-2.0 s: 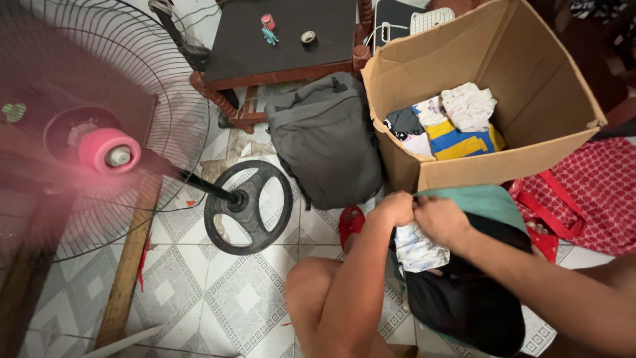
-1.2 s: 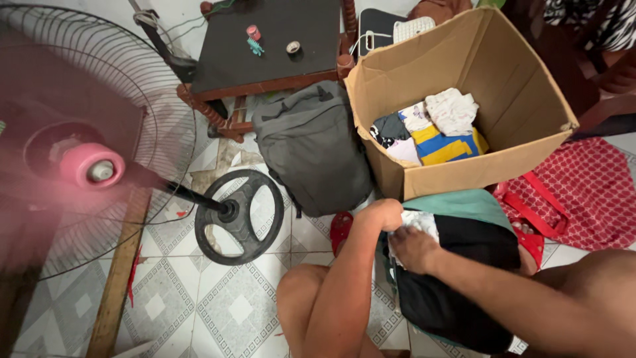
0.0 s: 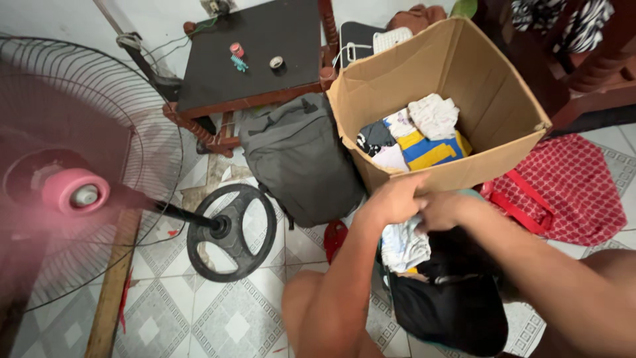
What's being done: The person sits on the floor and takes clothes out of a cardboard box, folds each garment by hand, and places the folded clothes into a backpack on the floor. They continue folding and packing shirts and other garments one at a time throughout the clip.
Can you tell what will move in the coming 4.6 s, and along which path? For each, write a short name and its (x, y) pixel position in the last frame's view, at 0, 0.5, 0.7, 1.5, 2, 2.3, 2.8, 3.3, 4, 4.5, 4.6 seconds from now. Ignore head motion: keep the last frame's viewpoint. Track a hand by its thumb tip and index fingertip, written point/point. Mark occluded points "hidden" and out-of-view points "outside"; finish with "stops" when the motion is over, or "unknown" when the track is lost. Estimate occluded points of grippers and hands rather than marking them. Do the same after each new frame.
white garment with pink print: (434, 116) (434, 116) (434, 116) (434, 116) (421, 126) (427, 121) (432, 142) (451, 135) (453, 139) (442, 141) (439, 141)
cardboard box: (437, 111) (433, 126) (440, 126) (447, 140) (451, 127) (459, 129) (440, 135) stops
left hand: (423, 205)/(426, 176) (428, 210)/(424, 210) (438, 220)/(431, 220) (453, 238)/(443, 236) (457, 215)/(448, 218) (479, 196)/(460, 174) (424, 160)/(429, 135) (390, 137)/(404, 122) (429, 143)/(426, 129) (416, 136)/(421, 124) (399, 134)/(410, 123)
right hand: (418, 233)/(411, 215) (447, 205)/(447, 201) (454, 230)/(448, 213) (433, 163)/(433, 150) (431, 135)/(433, 136) (478, 123)/(460, 124) (471, 169)/(474, 150) (486, 130)/(476, 120) (468, 145)/(456, 134) (459, 157)/(456, 143) (459, 155)/(466, 134)

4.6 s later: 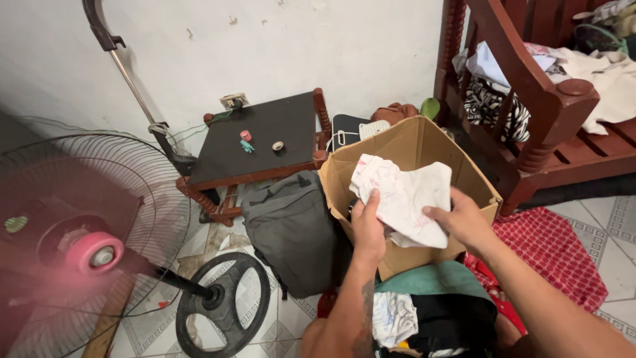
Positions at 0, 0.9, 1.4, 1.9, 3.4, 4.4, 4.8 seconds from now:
white garment with pink print: (404, 199) (390, 200) (384, 202) (384, 196) (426, 202) (421, 224) (412, 230)
left hand: (374, 194)/(384, 186) (387, 197)/(398, 204) (380, 197)/(391, 205) (378, 190)/(392, 194) (393, 203)/(403, 193) (398, 209)/(398, 204) (388, 209)/(392, 198)
right hand: (425, 212)/(430, 196) (553, 273)/(555, 260) (522, 346)/(533, 332) unknown

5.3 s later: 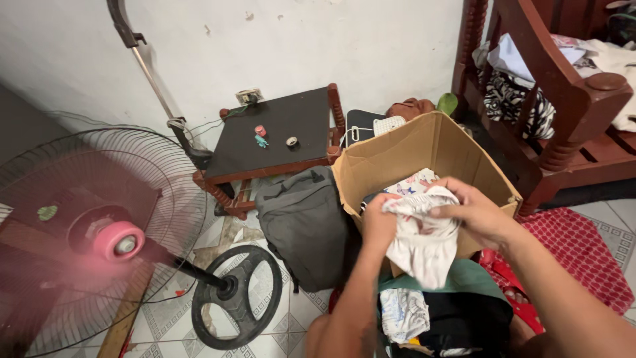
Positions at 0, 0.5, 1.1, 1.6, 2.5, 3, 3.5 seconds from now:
white garment with pink print: (423, 234) (427, 224) (427, 230) (433, 221) (420, 223) (428, 223) (430, 221)
left hand: (397, 209)/(401, 196) (410, 215)/(402, 201) (415, 219)/(408, 202) (415, 214)/(411, 188) (396, 213)/(383, 194) (410, 215)/(400, 188) (409, 214)/(402, 187)
right hand: (435, 213)/(427, 196) (444, 196)/(429, 190) (438, 205)/(429, 193) (448, 189)/(444, 179) (430, 208)/(415, 195) (439, 195)/(433, 186) (441, 201)/(439, 187)

